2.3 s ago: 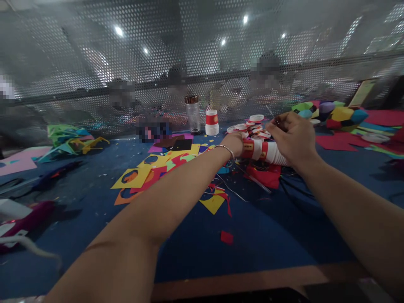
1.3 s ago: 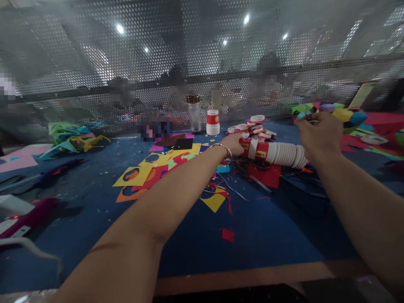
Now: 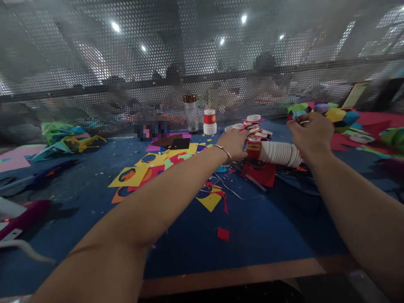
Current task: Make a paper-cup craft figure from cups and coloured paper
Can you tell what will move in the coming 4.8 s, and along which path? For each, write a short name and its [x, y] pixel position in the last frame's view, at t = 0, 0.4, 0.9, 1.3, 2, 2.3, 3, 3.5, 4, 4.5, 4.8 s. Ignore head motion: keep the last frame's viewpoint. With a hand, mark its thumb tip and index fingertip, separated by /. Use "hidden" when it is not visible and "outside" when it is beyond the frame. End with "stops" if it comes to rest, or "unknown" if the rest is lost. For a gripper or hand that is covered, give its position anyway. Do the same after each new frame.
white cut-off paper cup base with red edge: hidden [196, 176] [196, 173] [212, 167] [218, 171] [220, 169] [211, 158] [215, 162] [214, 162] [208, 157] [208, 157]
small metal snips: [299, 120] [273, 126] [223, 155] [222, 157] [227, 154] [228, 149] [223, 151] stops
right hand: [290, 125]/[289, 123] [263, 130]/[267, 130] [219, 162]/[226, 162] [212, 163]/[221, 167] [211, 159]/[228, 166] [212, 155]/[231, 164] [217, 152]/[228, 166] [219, 154]/[230, 167] [221, 156]/[234, 168] [221, 153]/[241, 169] [221, 153]/[239, 168]

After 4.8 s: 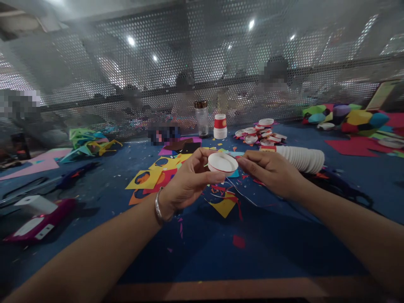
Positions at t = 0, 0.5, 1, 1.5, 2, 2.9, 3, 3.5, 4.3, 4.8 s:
white cut-off paper cup base with red edge: [222, 163] [221, 161] [221, 161] [222, 162] [222, 164] [218, 160] [216, 159] [211, 156] [223, 167] [224, 169]
left hand: [228, 178]/[218, 159] [224, 172]/[220, 157] [221, 169]/[214, 159] [223, 171]/[215, 160] [222, 172]/[215, 161] [212, 164]/[218, 157] [210, 163]/[215, 156] [206, 160]/[210, 154] [218, 175]/[222, 161] [217, 176]/[222, 164]

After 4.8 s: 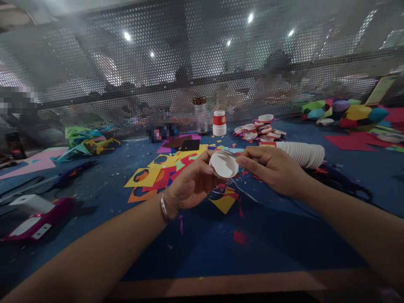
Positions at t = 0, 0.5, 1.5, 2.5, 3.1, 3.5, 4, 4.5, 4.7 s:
white cut-off paper cup base with red edge: [224, 164] [222, 164] [220, 162] [223, 167] [230, 178] [223, 169] [223, 166] [226, 167] [226, 167]
small metal snips: [235, 154] [234, 156] [235, 157] [240, 152] [245, 160] [244, 153] [232, 156] stops
left hand: [217, 172]/[222, 159] [212, 168]/[224, 158] [208, 163]/[226, 157] [220, 174]/[224, 157] [228, 170]/[235, 174] [216, 162]/[231, 167] [215, 165]/[222, 158] [217, 168]/[224, 157] [216, 168]/[226, 159]
right hand: [233, 157]/[248, 173] [233, 158]/[245, 174] [234, 156]/[252, 172] [230, 162]/[242, 169] [232, 164]/[237, 166] [233, 157]/[243, 165] [230, 161]/[237, 169] [230, 162]/[241, 171] [232, 160]/[243, 172]

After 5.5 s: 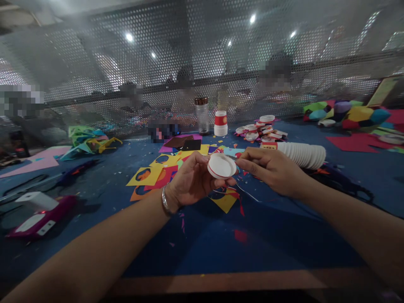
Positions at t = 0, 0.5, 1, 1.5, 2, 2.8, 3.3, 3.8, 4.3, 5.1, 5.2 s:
white cut-off paper cup base with red edge: [222, 167] [221, 167] [221, 168] [222, 169] [222, 166] [226, 171] [229, 174] [214, 174] [219, 163] [218, 157] [219, 157]
small metal snips: [235, 159] [235, 159] [235, 160] [234, 160] [237, 152] [249, 152] [244, 157] [240, 162] [237, 158] [234, 165] [233, 165]
left hand: [209, 160]/[231, 162] [210, 161]/[231, 165] [210, 162]/[232, 167] [210, 161]/[231, 168] [209, 160]/[229, 161] [218, 167]/[226, 166] [223, 169]/[231, 171] [221, 180]/[225, 171] [221, 169]/[222, 156] [222, 165]/[219, 150] [223, 165]/[219, 150]
right hand: [233, 162]/[242, 174] [235, 163]/[241, 174] [235, 164]/[243, 174] [234, 163]/[242, 174] [236, 153]/[250, 168] [234, 157]/[239, 158] [232, 162]/[241, 168] [239, 169]/[243, 169] [228, 163]/[235, 170] [228, 167]/[236, 177] [228, 168]/[237, 179]

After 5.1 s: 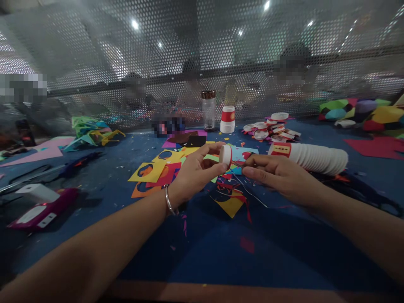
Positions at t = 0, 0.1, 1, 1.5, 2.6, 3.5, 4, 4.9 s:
white cut-off paper cup base with red edge: [226, 157] [226, 157] [224, 159] [225, 159] [227, 158] [227, 188] [227, 185] [230, 175]
left hand: [230, 166]/[226, 149] [231, 166]/[227, 149] [229, 167]/[225, 153] [228, 169]/[227, 151] [233, 174]/[235, 146] [236, 193]/[229, 198] [237, 190]/[236, 192] [239, 180]/[233, 181]
right hand: [237, 169]/[245, 179] [237, 170]/[246, 182] [236, 171]/[249, 183] [239, 167]/[250, 178] [242, 164]/[253, 179] [230, 186]/[237, 183] [232, 181]/[238, 181] [238, 170]/[244, 175]

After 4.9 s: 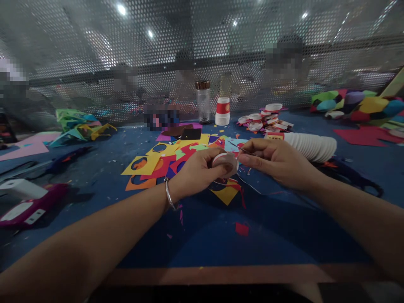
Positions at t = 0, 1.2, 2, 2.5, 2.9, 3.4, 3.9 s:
white cut-off paper cup base with red edge: [225, 164] [225, 165] [225, 163] [221, 156] [229, 164] [231, 174] [222, 158]
small metal snips: [243, 151] [245, 159] [243, 149] [240, 149] [243, 150] [242, 156] [242, 146]
left hand: [234, 169]/[228, 170] [241, 173]/[228, 177] [232, 166]/[226, 163] [230, 160]/[216, 144] [239, 168]/[223, 153] [235, 160]/[235, 169] [230, 172]/[230, 148]
right hand: [233, 157]/[239, 163] [233, 166]/[246, 171] [235, 152]/[250, 165] [230, 157]/[237, 162] [231, 161]/[235, 160] [231, 172]/[235, 168] [238, 151]/[240, 156]

